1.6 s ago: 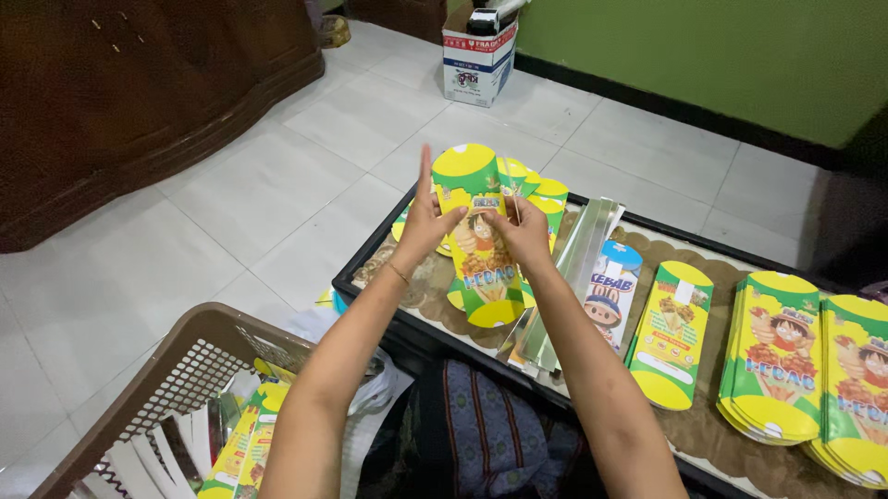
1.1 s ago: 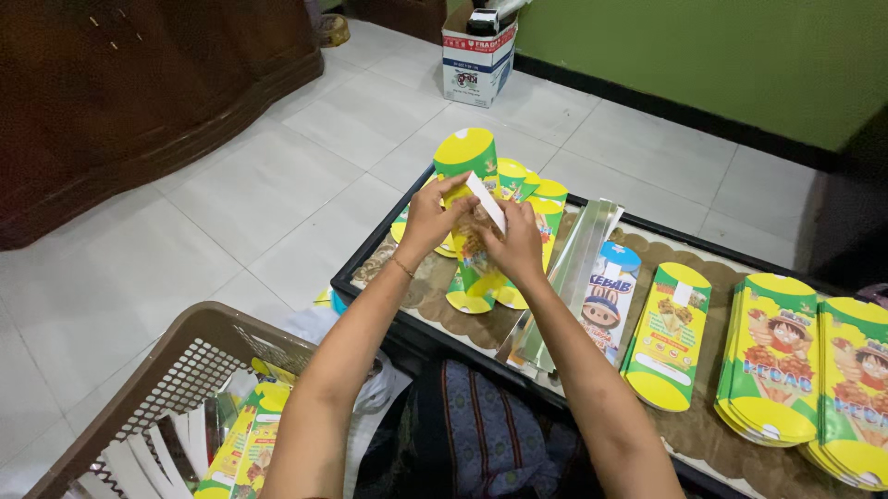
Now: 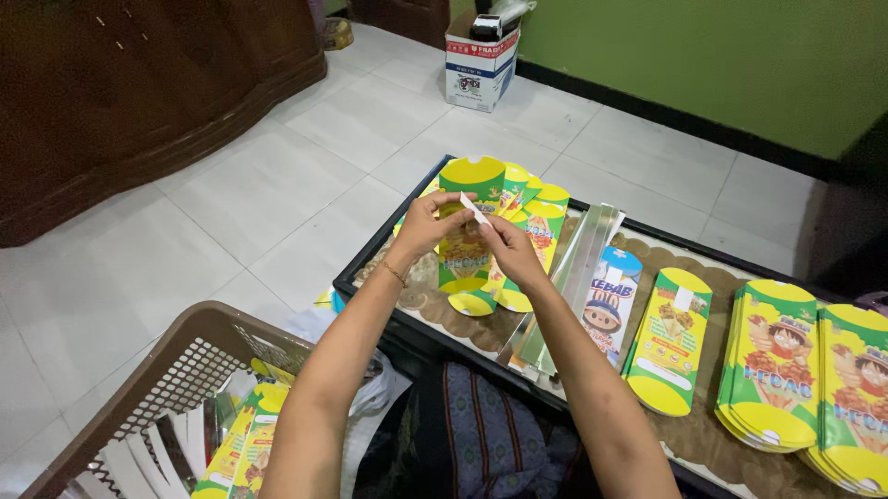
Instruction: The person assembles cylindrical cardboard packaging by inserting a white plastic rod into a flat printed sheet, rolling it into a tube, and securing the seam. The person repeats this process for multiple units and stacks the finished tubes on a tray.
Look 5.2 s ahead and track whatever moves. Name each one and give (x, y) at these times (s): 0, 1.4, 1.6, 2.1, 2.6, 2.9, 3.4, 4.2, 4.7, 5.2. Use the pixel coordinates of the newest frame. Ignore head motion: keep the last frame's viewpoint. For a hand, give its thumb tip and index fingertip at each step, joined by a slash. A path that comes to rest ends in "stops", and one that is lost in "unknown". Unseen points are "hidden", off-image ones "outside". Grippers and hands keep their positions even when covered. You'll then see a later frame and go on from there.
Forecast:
yellow and green printed kebab sleeve: (468, 238) (478, 176) (484, 173) (483, 175) (479, 165) (477, 168) (478, 170) (476, 168) (475, 172) (478, 175)
long white and silver strip: (477, 213) (507, 177) (513, 173) (515, 173) (516, 174) (516, 175) (517, 175) (517, 176) stops
left hand: (471, 213)/(472, 197) (466, 156)/(464, 121) (472, 157)/(432, 96) (466, 147)/(447, 119) (462, 149)/(458, 131) (459, 152)/(458, 136) (461, 157)/(460, 140) (457, 157)/(459, 144) (456, 160)/(459, 142) (466, 165)/(463, 148)
right hand: (483, 226)/(470, 222) (505, 185)/(505, 179) (499, 171)/(507, 173) (490, 168)/(498, 174) (492, 167)/(493, 169) (490, 170)/(494, 171) (493, 170)/(497, 173) (490, 171)/(497, 173) (484, 178)/(491, 182) (488, 177)/(492, 184)

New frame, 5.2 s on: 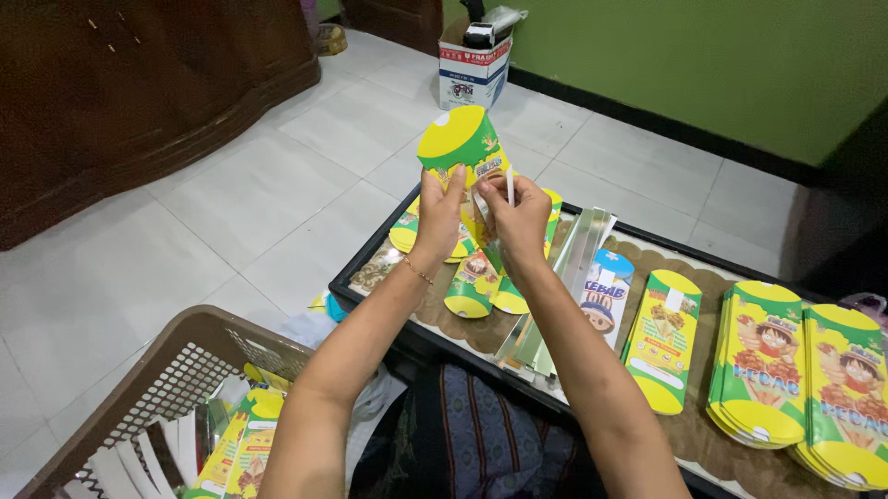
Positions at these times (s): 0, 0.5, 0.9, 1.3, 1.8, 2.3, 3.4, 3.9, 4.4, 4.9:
yellow and green printed kebab sleeve: (472, 180) (472, 187) (473, 183) (478, 213) (466, 200) (450, 214) (459, 235) (455, 227) (462, 240) (459, 261)
long white and silver strip: (509, 189) (508, 187) (512, 186) (511, 194) (485, 208) (468, 212) (424, 169) (436, 142) (459, 143) (508, 173)
left hand: (459, 170)/(456, 154) (458, 170)/(461, 164) (448, 170)/(464, 158) (469, 194)/(476, 192) (464, 201)/(469, 186) (432, 187)/(437, 193) (352, 117)/(358, 116) (444, 233)/(474, 191) (434, 205)/(480, 202) (441, 209)/(495, 228)
right hand: (481, 183)/(485, 190) (484, 183)/(487, 191) (487, 180)/(492, 184) (486, 195)/(493, 193) (454, 237)/(493, 178) (461, 263)/(488, 194) (453, 271)/(483, 206) (438, 264)/(462, 206) (465, 224)/(494, 211) (473, 237)/(497, 173)

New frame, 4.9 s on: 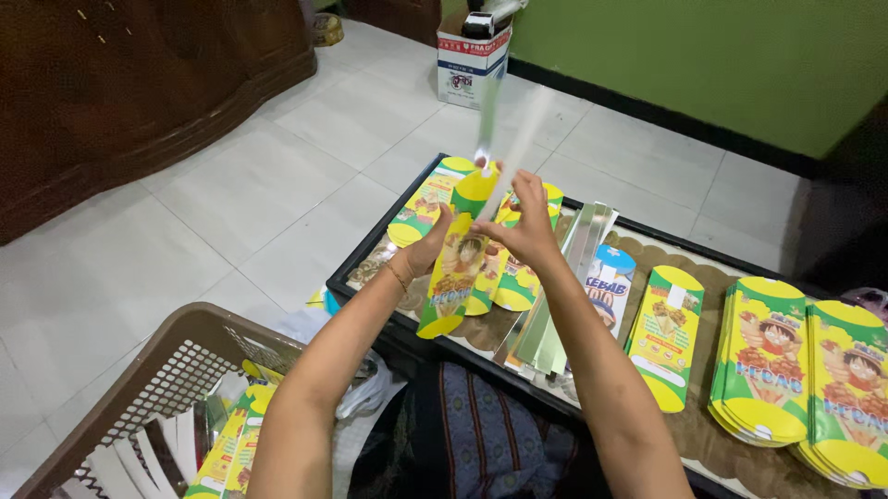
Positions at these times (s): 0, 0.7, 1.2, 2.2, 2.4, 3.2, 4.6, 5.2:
yellow and green printed kebab sleeve: (459, 255) (439, 264) (430, 269) (442, 268) (449, 271) (453, 267) (448, 253) (452, 261)
long white and silver strip: (509, 166) (502, 211) (495, 227) (492, 222) (500, 227) (499, 214) (488, 207) (528, 203)
left hand: (441, 202)/(495, 222) (443, 207)/(485, 234) (452, 228)/(475, 250) (469, 260)/(476, 286) (475, 270)/(476, 284) (469, 279)/(465, 270) (464, 254)/(468, 260) (446, 199)/(492, 219)
right hand: (473, 231)/(498, 166) (477, 248)/(495, 197) (483, 254)/(490, 227) (500, 306)/(479, 287) (506, 310)/(484, 290) (495, 316)/(472, 282) (481, 294)/(467, 254) (479, 232)/(483, 225)

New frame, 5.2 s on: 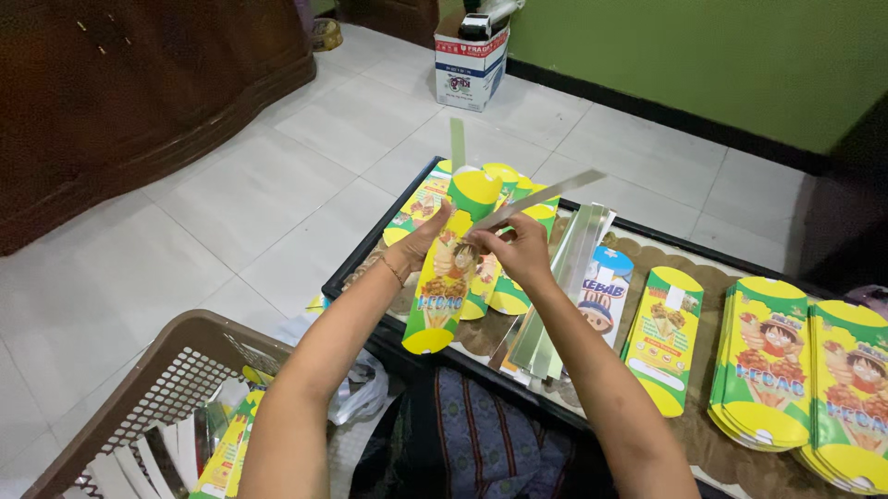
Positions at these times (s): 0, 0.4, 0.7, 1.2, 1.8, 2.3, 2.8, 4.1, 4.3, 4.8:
yellow and green printed kebab sleeve: (450, 263) (453, 265) (457, 266) (457, 267) (457, 270) (456, 269) (454, 268) (454, 279) (457, 288) (455, 290)
long white and silver strip: (524, 204) (515, 240) (525, 268) (528, 215) (526, 190) (514, 195) (514, 208) (508, 221) (517, 221) (519, 232)
left hand: (442, 202)/(490, 220) (438, 193)/(489, 212) (439, 189)/(489, 206) (449, 198)/(495, 218) (447, 202)/(497, 224) (449, 202)/(495, 222) (449, 202)/(494, 220) (452, 213)/(500, 231) (452, 223)/(511, 246) (456, 229)/(512, 253)
right hand: (476, 234)/(480, 227) (474, 239)/(477, 231) (475, 239)/(478, 235) (479, 235)/(480, 230) (493, 224)/(493, 224) (493, 229)/(494, 227) (486, 239)/(482, 235) (519, 224)/(520, 211) (541, 193)/(539, 180) (525, 210)/(529, 210)

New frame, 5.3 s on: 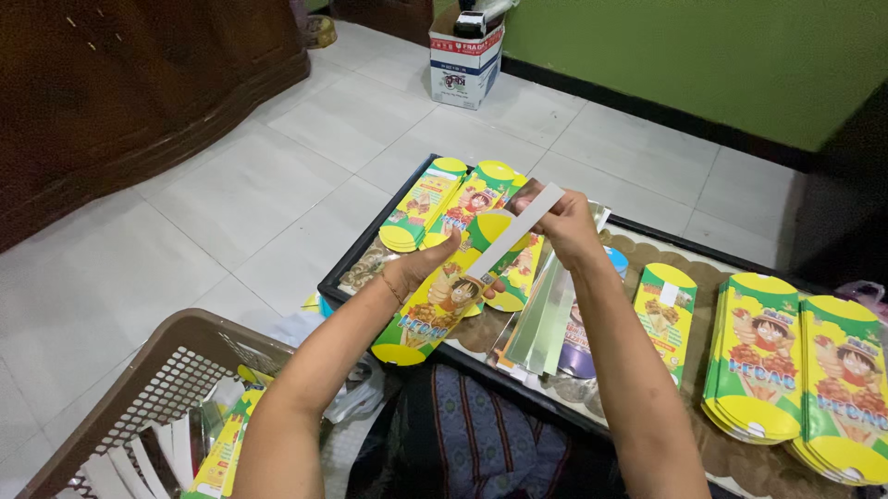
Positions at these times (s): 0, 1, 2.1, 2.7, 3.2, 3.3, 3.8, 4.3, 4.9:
yellow and green printed kebab sleeve: (450, 290) (403, 293) (300, 329) (276, 320) (277, 309) (276, 301) (284, 280) (282, 283) (268, 275)
long white and silver strip: (515, 231) (447, 218) (317, 239) (277, 250) (266, 244) (257, 237) (257, 211) (248, 217) (239, 225)
left hand: (454, 227)/(506, 255) (389, 228)/(449, 244) (252, 264)/(334, 263) (205, 264)/(307, 254) (209, 258)/(295, 244) (205, 258)/(289, 240) (236, 258)/(283, 230) (230, 265)/(279, 232) (198, 250)/(273, 220)
right hand: (522, 207)/(521, 207) (460, 188)/(471, 149) (316, 212)/(307, 175) (273, 247)/(257, 203) (268, 259)/(253, 188) (272, 249)/(266, 186) (260, 238)/(264, 206) (258, 242)/(255, 212) (254, 253)/(250, 227)

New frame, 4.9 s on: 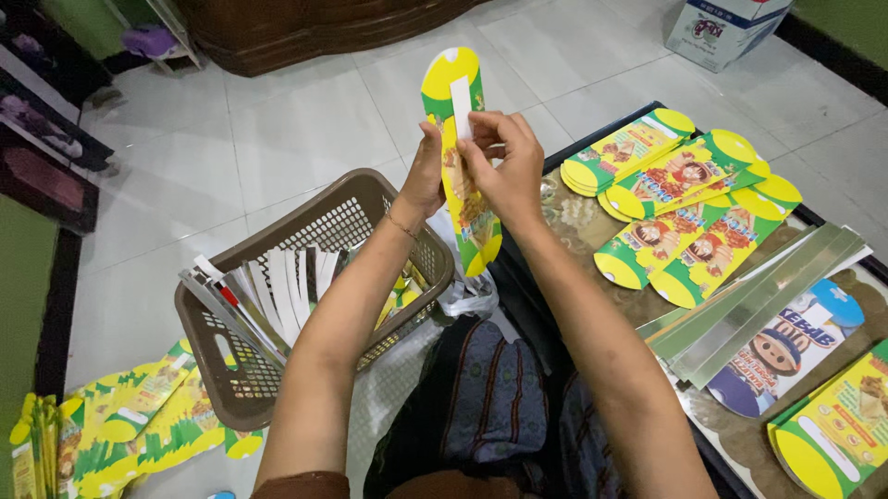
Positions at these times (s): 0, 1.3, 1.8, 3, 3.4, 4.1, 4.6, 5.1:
yellow and green printed kebab sleeve: (465, 169) (451, 171) (454, 171) (460, 141) (470, 151) (473, 150) (476, 143) (482, 160)
long white and silver strip: (462, 111) (445, 112) (449, 114) (464, 99) (475, 108) (476, 108) (472, 100) (482, 114)
left hand: (422, 122)/(486, 119) (388, 107)/(465, 102) (392, 104)/(470, 105) (450, 103)/(453, 96) (453, 99)/(468, 110) (449, 102)/(468, 109) (438, 98)/(452, 93) (470, 118)/(471, 105)
right hand: (463, 143)/(471, 116) (447, 138)/(440, 84) (449, 137)/(444, 87) (504, 107)/(524, 59) (487, 96)/(483, 78) (486, 105)/(486, 82) (478, 128)/(479, 110) (488, 114)/(488, 108)

